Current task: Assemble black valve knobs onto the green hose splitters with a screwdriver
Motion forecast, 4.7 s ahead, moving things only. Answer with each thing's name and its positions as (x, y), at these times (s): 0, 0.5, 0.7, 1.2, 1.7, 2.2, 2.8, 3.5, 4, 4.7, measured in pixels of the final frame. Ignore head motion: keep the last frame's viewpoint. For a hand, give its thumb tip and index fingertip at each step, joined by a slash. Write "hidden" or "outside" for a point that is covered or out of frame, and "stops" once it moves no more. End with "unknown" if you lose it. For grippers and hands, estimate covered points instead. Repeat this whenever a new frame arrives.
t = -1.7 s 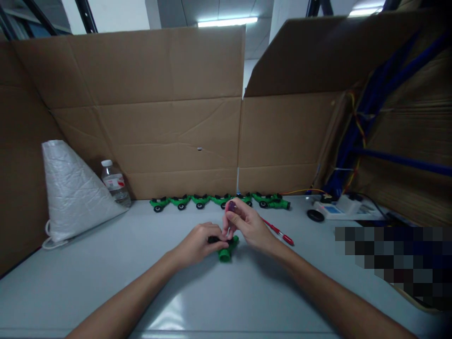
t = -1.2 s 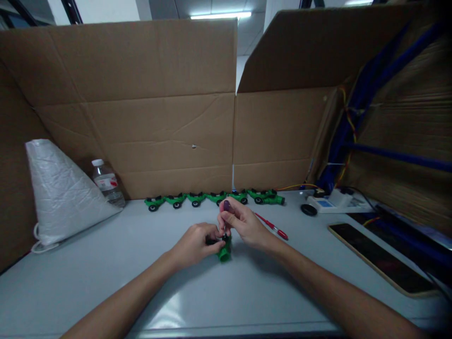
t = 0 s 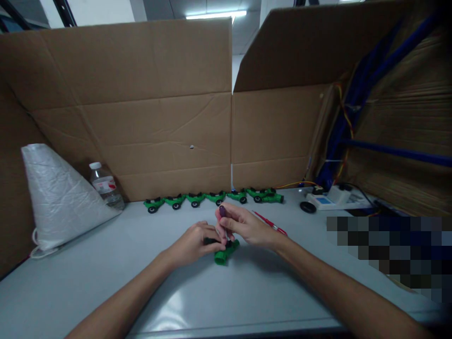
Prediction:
green Y-shaped hose splitter: (223, 251) (223, 252) (223, 249) (221, 245) (219, 245) (220, 245) (219, 243) (214, 235) (208, 224) (208, 230)
purple-handled screwdriver: (224, 218) (227, 219) (224, 217) (241, 192) hidden hidden hidden hidden hidden hidden
left hand: (228, 248)/(226, 252) (227, 247)/(227, 254) (226, 244)/(225, 247) (223, 241)/(225, 239) (212, 226)/(210, 229) (215, 239)/(210, 233) (221, 262)/(218, 238) (221, 243)/(219, 233) (215, 229)/(215, 223) (214, 234)/(221, 221)
right hand: (221, 220)/(222, 225) (227, 224)/(224, 226) (220, 218)/(222, 224) (235, 196)/(241, 204) (253, 216)/(252, 206) (249, 210)/(250, 205) (225, 223)/(225, 224) (230, 221)/(227, 221) (222, 217)/(222, 217) (219, 217)/(221, 219)

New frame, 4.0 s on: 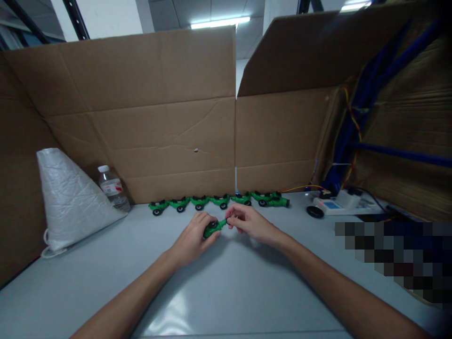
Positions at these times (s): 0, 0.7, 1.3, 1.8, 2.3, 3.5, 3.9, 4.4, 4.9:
green Y-shaped hose splitter: (213, 228) (213, 234) (210, 228) (210, 225) (211, 225) (211, 228) (210, 224) (203, 233) (204, 231)
small black O-ring: (227, 219) (224, 223) (223, 220) (224, 217) (225, 219) (225, 224) (221, 224) (215, 236) (216, 238)
left hand: (220, 233)/(220, 227) (219, 238)/(226, 224) (217, 233)/(222, 220) (217, 228)/(221, 217) (219, 225)/(223, 217) (220, 230)/(225, 222) (209, 214)/(213, 207) (209, 215)/(209, 216) (211, 215)/(211, 211)
right hand: (227, 221)/(227, 220) (224, 220)/(225, 223) (225, 217)/(223, 218) (225, 224)/(222, 222) (227, 222)/(229, 223) (230, 224)/(229, 229) (223, 228)/(223, 230) (215, 241)/(217, 240) (218, 243)/(218, 241)

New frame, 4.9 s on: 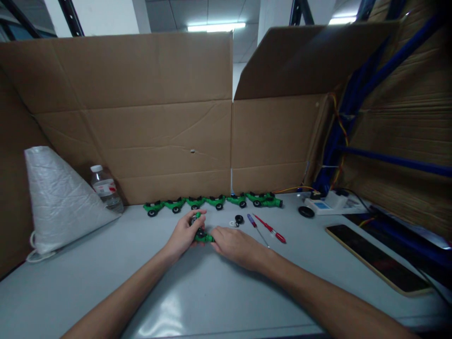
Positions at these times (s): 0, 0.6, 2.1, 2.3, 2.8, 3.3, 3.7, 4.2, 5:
green Y-shaped hose splitter: (200, 232) (200, 228) (205, 236) (207, 237) (207, 236) (205, 238) (203, 238) (205, 241) (200, 240)
small black O-ring: (212, 238) (213, 235) (210, 252) (211, 254) (210, 253) (209, 254) (208, 255) (207, 259) (198, 261)
small black O-ring: (237, 225) hidden (225, 220) (221, 223) (218, 224) stops
left hand: (207, 216)/(207, 212) (207, 214)/(201, 212) (216, 227)/(211, 223) (217, 229)/(214, 225) (218, 227)/(216, 229) (219, 225)/(217, 230) (216, 224)/(215, 228) (216, 224)/(214, 233) (213, 220)/(212, 229)
right hand: (214, 244)/(214, 242) (235, 222)/(232, 223) (224, 224)/(228, 222) (220, 228)/(223, 224) (219, 225)/(220, 223) (216, 225)/(218, 223) (217, 226)/(215, 224) (218, 232)/(215, 228) (218, 228)/(219, 230)

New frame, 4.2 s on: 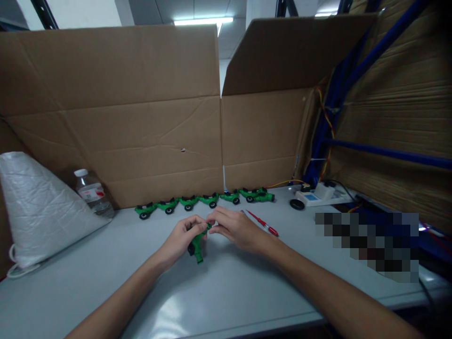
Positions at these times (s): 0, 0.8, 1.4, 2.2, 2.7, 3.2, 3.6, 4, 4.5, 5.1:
small black O-ring: (200, 260) (191, 263) (192, 265) (189, 265) (189, 263) (190, 262) (190, 263) (185, 264) (187, 262) (194, 259)
left hand: (208, 224)/(206, 233) (205, 220)/(204, 229) (207, 224)/(204, 231) (207, 225)/(204, 232) (204, 223)/(202, 229) (206, 221)/(205, 232) (206, 221)/(204, 231) (205, 222)/(204, 234) (205, 222)/(204, 233) (202, 217)/(202, 224)
right hand: (211, 231)/(207, 228) (210, 228)/(212, 230) (211, 231)/(209, 232) (211, 233)/(209, 235) (210, 234)/(204, 224) (210, 231)/(207, 231) (209, 234)/(207, 234) (210, 234)/(209, 238) (212, 233)/(212, 237) (211, 231)/(203, 225)

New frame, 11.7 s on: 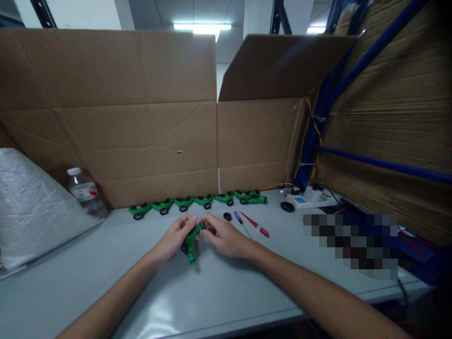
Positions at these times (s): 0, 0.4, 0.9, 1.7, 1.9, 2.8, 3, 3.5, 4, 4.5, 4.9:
small black O-ring: (193, 261) (192, 263) (189, 264) (190, 265) (191, 264) (203, 259) (208, 254) (201, 262) (180, 267) (191, 260) (206, 242)
right hand: (205, 235)/(200, 233) (204, 235)/(198, 229) (203, 232)/(198, 231) (205, 233)/(202, 234) (205, 233)/(203, 235) (204, 227)/(205, 234) (204, 227)/(205, 234) (204, 227)/(198, 226) (203, 233)/(200, 233) (211, 223)/(206, 223) (232, 210)/(229, 212)

